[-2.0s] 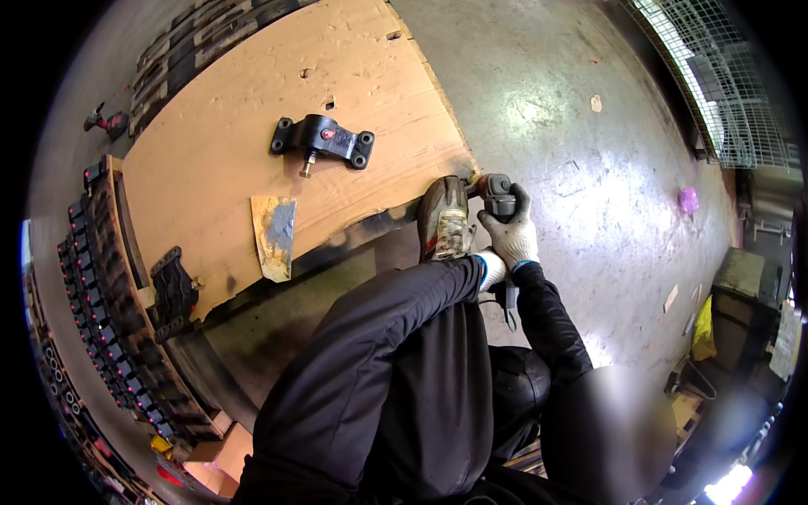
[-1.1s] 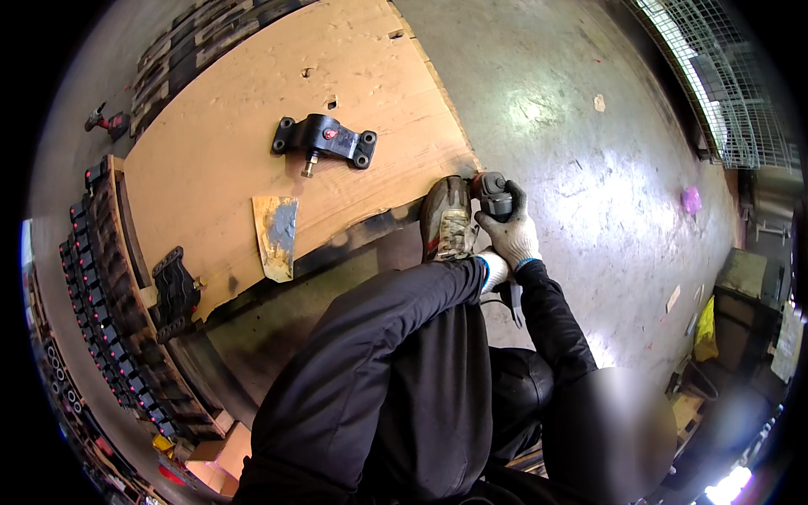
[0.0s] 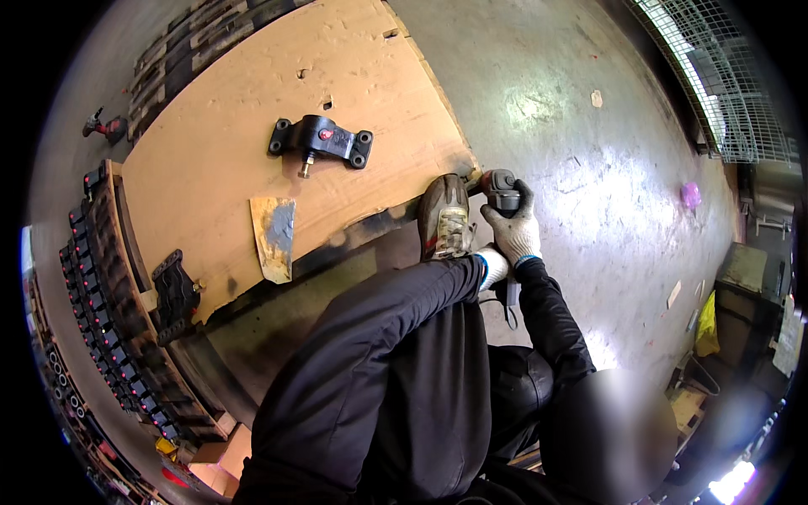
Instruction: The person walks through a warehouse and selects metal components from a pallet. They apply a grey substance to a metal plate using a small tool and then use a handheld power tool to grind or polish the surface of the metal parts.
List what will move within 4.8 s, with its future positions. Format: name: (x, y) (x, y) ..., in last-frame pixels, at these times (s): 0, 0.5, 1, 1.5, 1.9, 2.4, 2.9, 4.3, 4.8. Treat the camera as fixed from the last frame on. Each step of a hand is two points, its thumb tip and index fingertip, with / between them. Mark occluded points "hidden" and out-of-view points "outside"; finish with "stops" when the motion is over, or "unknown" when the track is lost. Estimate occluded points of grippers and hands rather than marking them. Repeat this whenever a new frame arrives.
angle grinder with red disc: (505, 217) (520, 221) (569, 283) (554, 339) (543, 340) (536, 329) (537, 331) (536, 223) (512, 221)
narrow metal scraper blade: (472, 189) (472, 189) (472, 189) (458, 187) (462, 188) (455, 192) (452, 189) (468, 191) (468, 191)
left hand: (526, 266)/(520, 258) (524, 282)/(522, 264) (514, 232)/(510, 217) (447, 202)/(438, 180) (445, 209)/(448, 190) (450, 196)/(443, 192) (442, 189)/(430, 185) (532, 290)/(525, 255) (526, 283)/(524, 260)
right hand: (486, 210)/(518, 183) (504, 213)/(538, 192) (553, 282)/(588, 269) (538, 340)/(573, 332) (523, 339)/(557, 333) (520, 333)/(556, 326) (518, 334)/(553, 326) (521, 227)/(564, 204) (494, 217)/(529, 191)

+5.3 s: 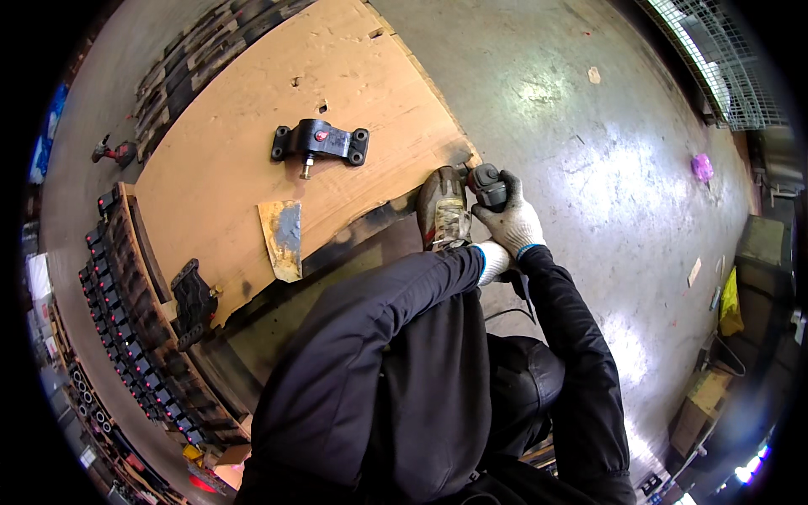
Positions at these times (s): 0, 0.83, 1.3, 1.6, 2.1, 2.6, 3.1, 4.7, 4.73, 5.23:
angle grinder with red disc: (497, 208) (498, 206) (501, 208) (501, 208) (509, 211) (505, 208) (505, 204) (581, 318) (578, 325) (545, 354)
left hand: (525, 265)/(525, 258) (525, 257)/(525, 253) (528, 256)/(527, 250) (528, 257)/(526, 251) (528, 259)/(526, 251) (528, 258)/(526, 248) (527, 258)/(524, 248) (364, 208)/(372, 202) (341, 215)/(348, 210) (263, 329)/(272, 326)
right hand: (478, 209)/(503, 174) (479, 205)/(507, 173) (483, 205)/(512, 174) (483, 206)/(512, 176) (491, 206)/(524, 180) (486, 204)/(518, 175) (484, 203)/(516, 174) (561, 317)/(597, 301) (559, 325)/(595, 310) (525, 348)/(556, 338)

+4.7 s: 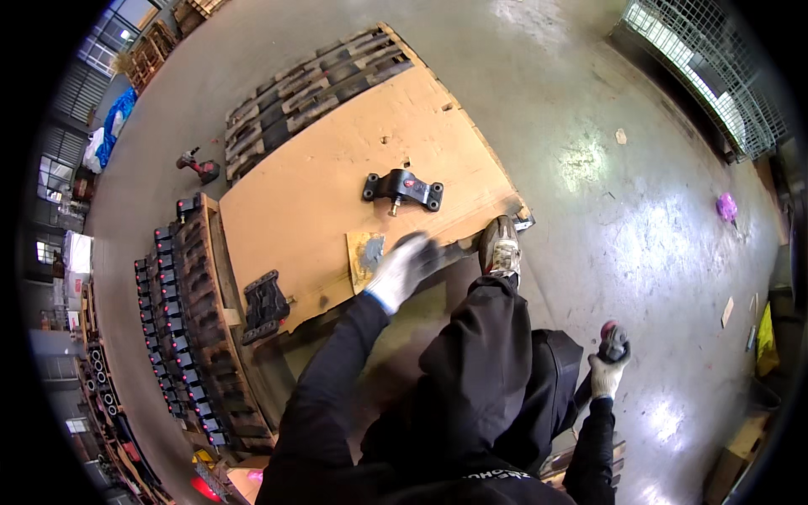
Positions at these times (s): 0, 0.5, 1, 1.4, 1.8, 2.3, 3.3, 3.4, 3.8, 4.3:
angle grinder with red disc: (611, 352) (582, 391) (589, 364) (588, 357) (588, 352) (596, 346) hidden hidden hidden hidden
yellow plate with grey paste: (365, 260) (365, 260) (365, 260) (365, 260) (365, 260) (365, 260) (368, 266) (369, 264) (334, 232) (320, 198)
left hand: (420, 240)/(426, 238) (330, 337)/(339, 336) (320, 389)/(327, 383) (314, 429)/(315, 423) (257, 418)/(248, 411) (270, 302)/(265, 270) (376, 288)/(348, 278) (377, 285)/(363, 276) (340, 251)/(347, 239) (337, 217)/(342, 197)
right hand: (594, 357)/(627, 342) (564, 388)/(593, 378) (576, 371)/(605, 354) (578, 357)/(601, 341) (576, 362)/(596, 339) (566, 315)/(577, 294) (525, 240)/(517, 229) (522, 240)/(512, 227) (516, 238)/(506, 227) (535, 215)/(539, 209)

